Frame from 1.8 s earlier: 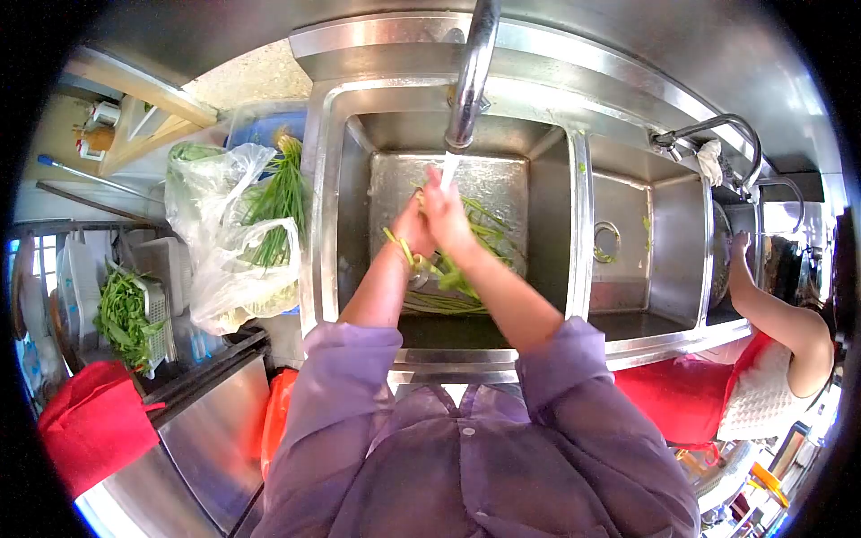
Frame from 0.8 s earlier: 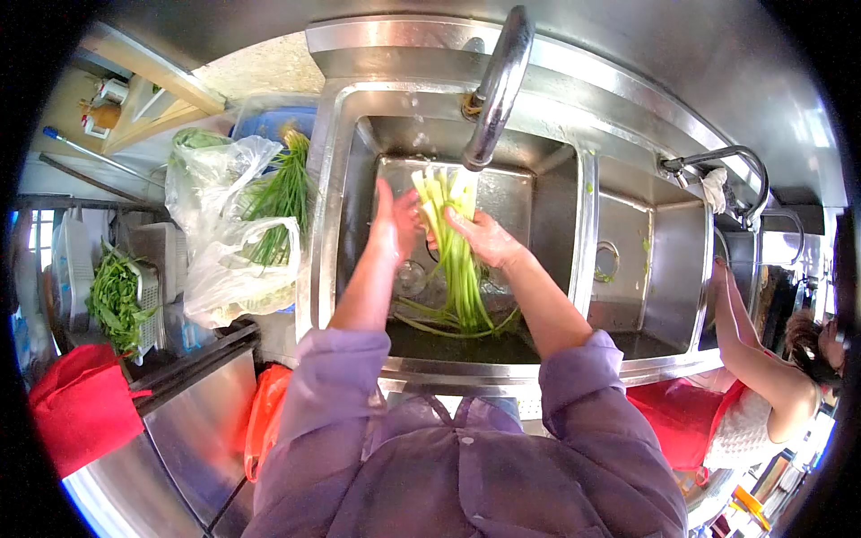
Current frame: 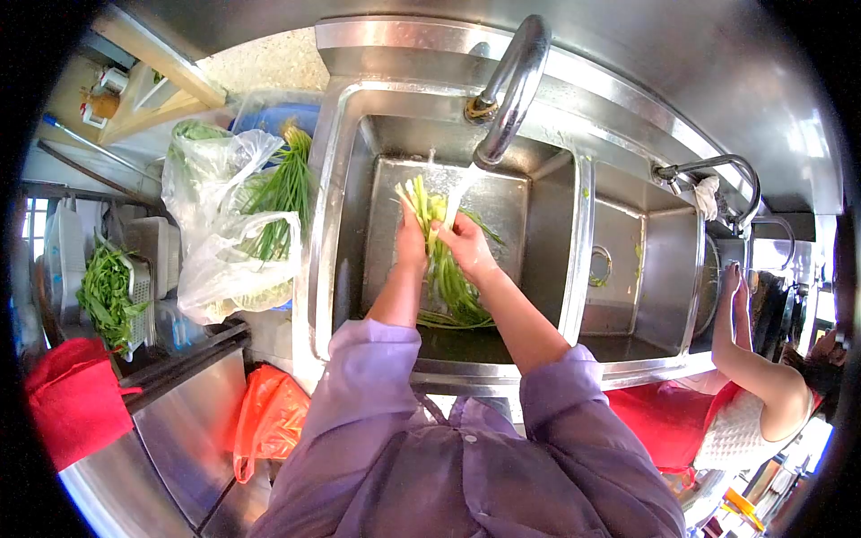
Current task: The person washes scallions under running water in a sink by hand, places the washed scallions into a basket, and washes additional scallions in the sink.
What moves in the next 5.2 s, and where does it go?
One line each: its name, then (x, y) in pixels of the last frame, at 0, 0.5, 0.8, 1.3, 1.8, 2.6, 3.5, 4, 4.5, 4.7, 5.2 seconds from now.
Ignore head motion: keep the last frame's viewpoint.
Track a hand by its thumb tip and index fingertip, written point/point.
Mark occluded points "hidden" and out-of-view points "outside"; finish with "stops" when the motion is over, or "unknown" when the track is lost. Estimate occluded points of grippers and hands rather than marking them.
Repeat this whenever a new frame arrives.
bunch of pale green scallions: (444, 256) (449, 261) (439, 252) (454, 254) (448, 256) (447, 250) (445, 246) (460, 248) (453, 256) (448, 255) (466, 248)
left hand: (405, 199)/(430, 201) (441, 222)/(435, 209) (426, 216)/(430, 215) (459, 229)/(457, 217) (449, 238)/(449, 224) (445, 214)/(442, 208) (434, 202)/(450, 194) (445, 198)/(454, 192) (457, 226)/(467, 224) (444, 221)/(451, 221) (444, 183)/(467, 193)
right hand: (437, 221)/(435, 214) (444, 198)/(436, 202) (450, 205)/(446, 202) (466, 214)/(460, 206) (449, 209)/(443, 204) (470, 223)/(464, 212) (440, 210)/(444, 197) (468, 229)/(463, 221) (453, 210)/(454, 210) (464, 206)/(464, 200) (443, 214)/(455, 185)

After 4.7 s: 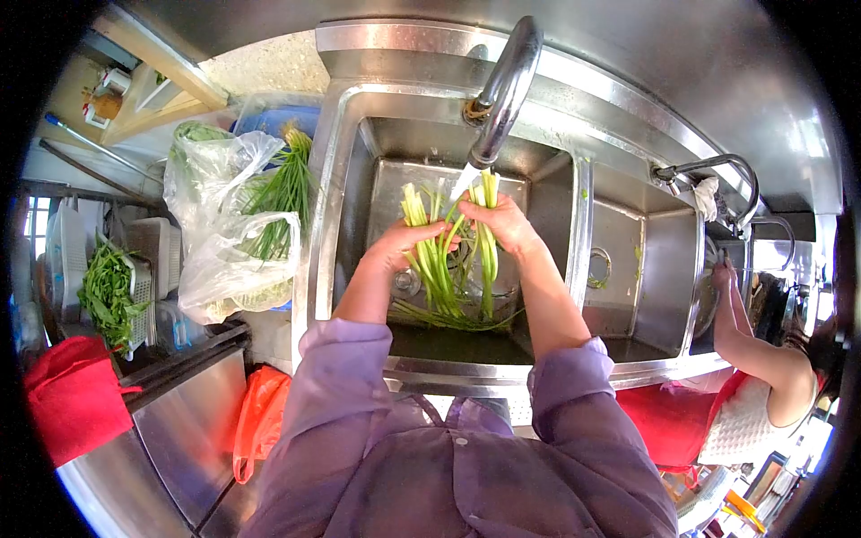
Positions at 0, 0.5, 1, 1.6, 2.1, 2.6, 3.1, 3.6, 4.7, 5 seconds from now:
bunch of pale green scallions: (447, 256) (464, 249) (459, 249) (469, 254) (451, 230) (470, 252) (459, 197) (471, 208) (349, 262) (384, 250)
loose scallion stalk: hidden hidden hidden hidden hidden hidden hidden hidden (449, 235) (479, 214)
left hand: (443, 221)/(450, 222) (442, 184)/(465, 194) (403, 189)/(452, 196) (461, 252)/(457, 242) (462, 210)/(464, 197) (495, 238)/(493, 225) (458, 153)/(454, 150) (489, 167)/(479, 159) (323, 238)/(311, 233) (386, 231)/(371, 217)
right hand: (462, 207)/(462, 200) (441, 214)/(454, 186) (430, 226)/(454, 196) (455, 214)/(457, 204) (425, 175)/(429, 163) (434, 199)/(446, 197) (454, 233)/(475, 180) (467, 228)/(449, 219) (451, 220)/(458, 205) (484, 194)/(487, 197)

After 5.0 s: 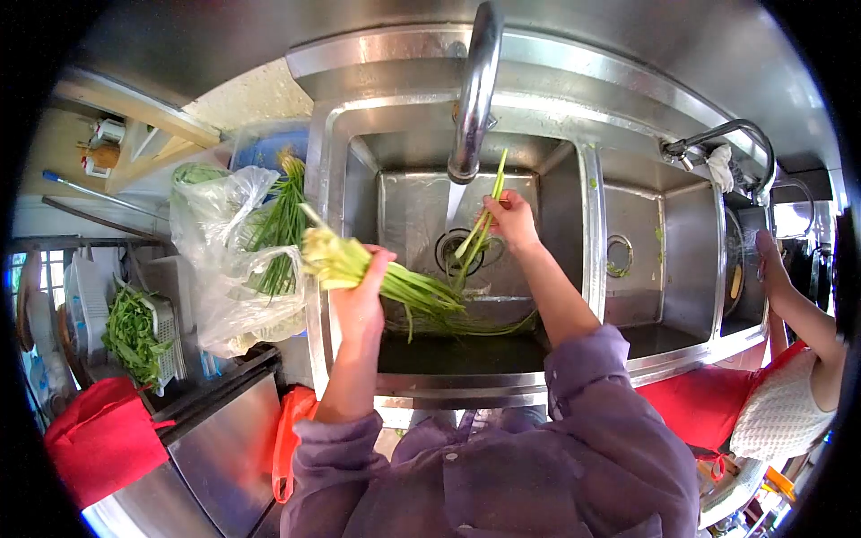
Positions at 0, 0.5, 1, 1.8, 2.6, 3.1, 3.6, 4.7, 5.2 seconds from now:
bunch of pale green scallions: (383, 276) (448, 246) (450, 254) (327, 251) (307, 269) (323, 248) (450, 260) (453, 282) (456, 246)
few long scallion stalks: (484, 327) (484, 327) (484, 327) (484, 327) (447, 329) (470, 293) hidden hidden hidden
left hand: (382, 256)/(366, 244) (469, 232)/(463, 212) (461, 219)/(448, 192) (321, 223)/(308, 215) (305, 244)/(293, 239) (329, 214)/(321, 203) (438, 212)/(434, 186) (458, 252)/(456, 231) (471, 206)/(455, 182)
right hand: (487, 198)/(490, 200) (480, 186)/(471, 194) (467, 222)/(463, 197) (468, 266)/(461, 262) (445, 327)/(442, 319) (450, 212)/(440, 208) (427, 190)/(424, 183) (568, 225)/(566, 215) (481, 212)/(470, 182)

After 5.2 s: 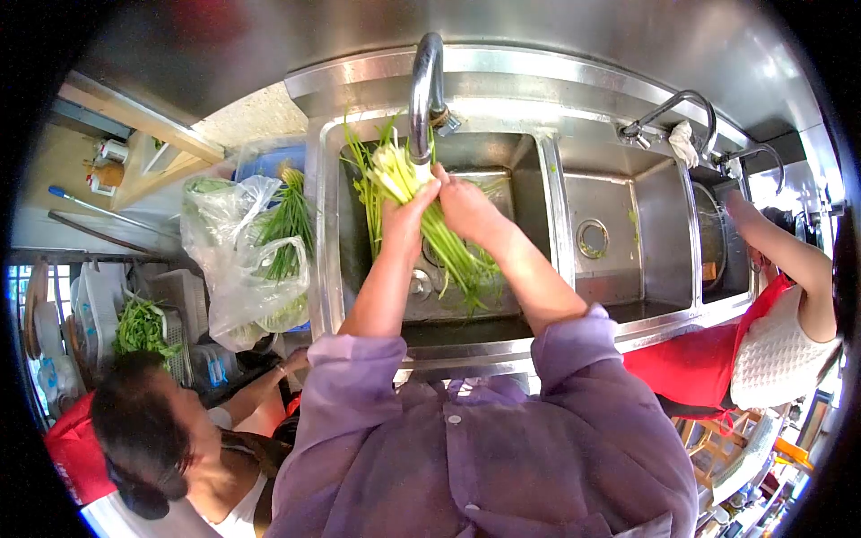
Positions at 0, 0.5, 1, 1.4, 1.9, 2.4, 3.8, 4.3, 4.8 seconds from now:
bunch of pale green scallions: (430, 222) (416, 201) (336, 222) (349, 261) (389, 257) (381, 253) (357, 262) (379, 248) (331, 287)
left hand: (437, 186)/(426, 170) (417, 166)/(400, 152) (332, 198)/(308, 185) (345, 244)/(327, 231) (399, 241)/(385, 224) (387, 235)/(374, 219) (357, 247)/(350, 235) (385, 233)/(375, 217) (331, 281)/(323, 262)
right hand: (449, 194)/(439, 172) (406, 227)/(423, 170) (478, 245)/(481, 239) (487, 251)/(490, 249) (453, 221)/(457, 214) (461, 229)/(469, 221) (459, 228)/(461, 227) (401, 212)/(397, 209) (435, 259)/(445, 256)

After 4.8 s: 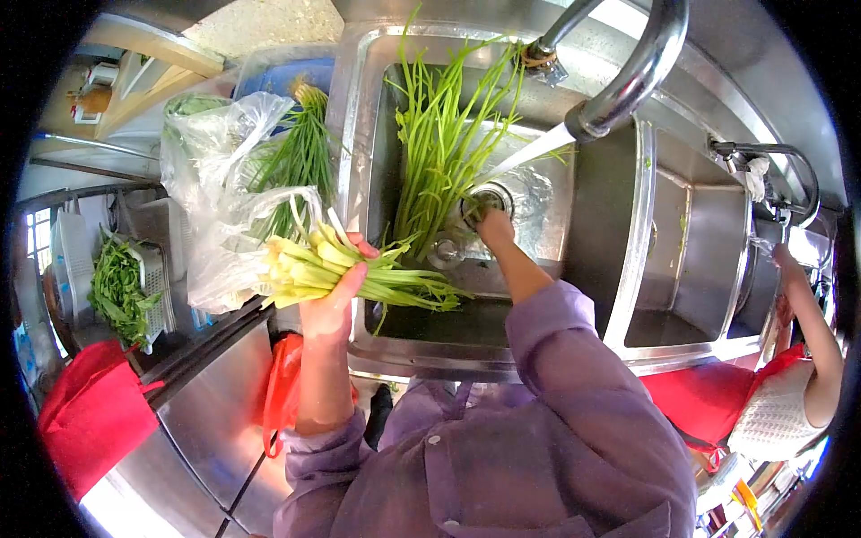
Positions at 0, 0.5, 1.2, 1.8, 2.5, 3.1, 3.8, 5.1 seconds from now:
bunch of pale green scallions: (361, 276) (445, 239) (536, 234) (518, 141) (366, 207) (423, 221) (534, 193) (472, 299)
left hand: (363, 268)/(351, 234) (472, 220)/(468, 187) (568, 186)/(561, 158) (543, 71)/(511, 48) (400, 194)/(372, 169) (452, 215)/(439, 192) (553, 145)/(530, 115) (514, 286)/(507, 231)
right hand: (475, 222)/(485, 220) (514, 192)/(512, 188) (578, 185)/(573, 158) (497, 161)/(498, 122) (483, 225)/(473, 205) (517, 179)/(514, 171) (613, 121)/(603, 112) unknown

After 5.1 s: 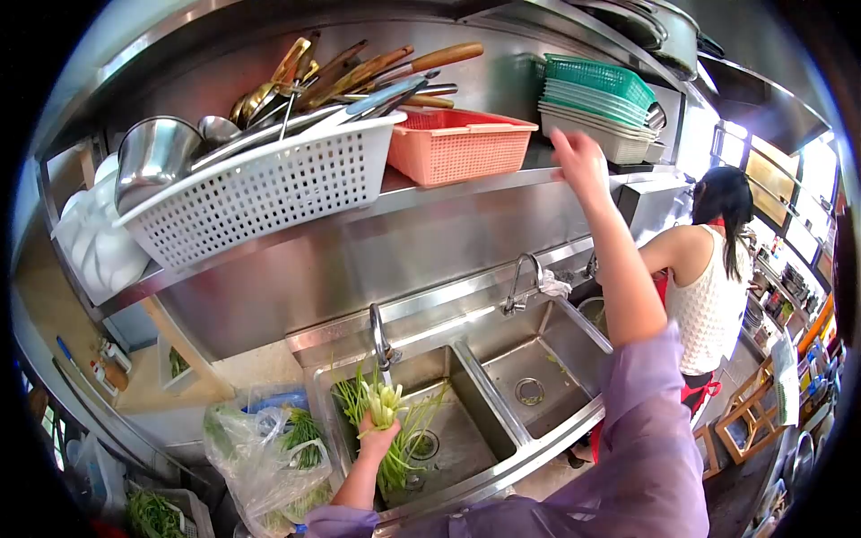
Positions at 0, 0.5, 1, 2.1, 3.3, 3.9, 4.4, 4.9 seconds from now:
bunch of pale green scallions: (387, 433) (392, 434) (430, 419) (440, 422) (356, 516) (336, 523) (355, 532) outside
red plastic basket: (451, 122) (471, 122) (473, 123) (559, 70) (381, 498) (380, 521) (395, 525) outside
pink plastic basket: (460, 151) (473, 152) (513, 141) (513, 141) (513, 141) (513, 141) hidden hidden
left hand: (396, 420)/(384, 406) (402, 421)/(387, 408) (432, 405)/(412, 397) (439, 407)/(413, 403) (397, 515)/(398, 502) (411, 537)/(401, 495) outside outside
right hand: (549, 133)/(552, 151) (551, 118)/(551, 129) (533, 89)/(544, 92) (607, 72)/(607, 75) (414, 473)/(414, 461) (409, 485)/(409, 477) (419, 490)/(417, 485) (442, 528)/(437, 525)

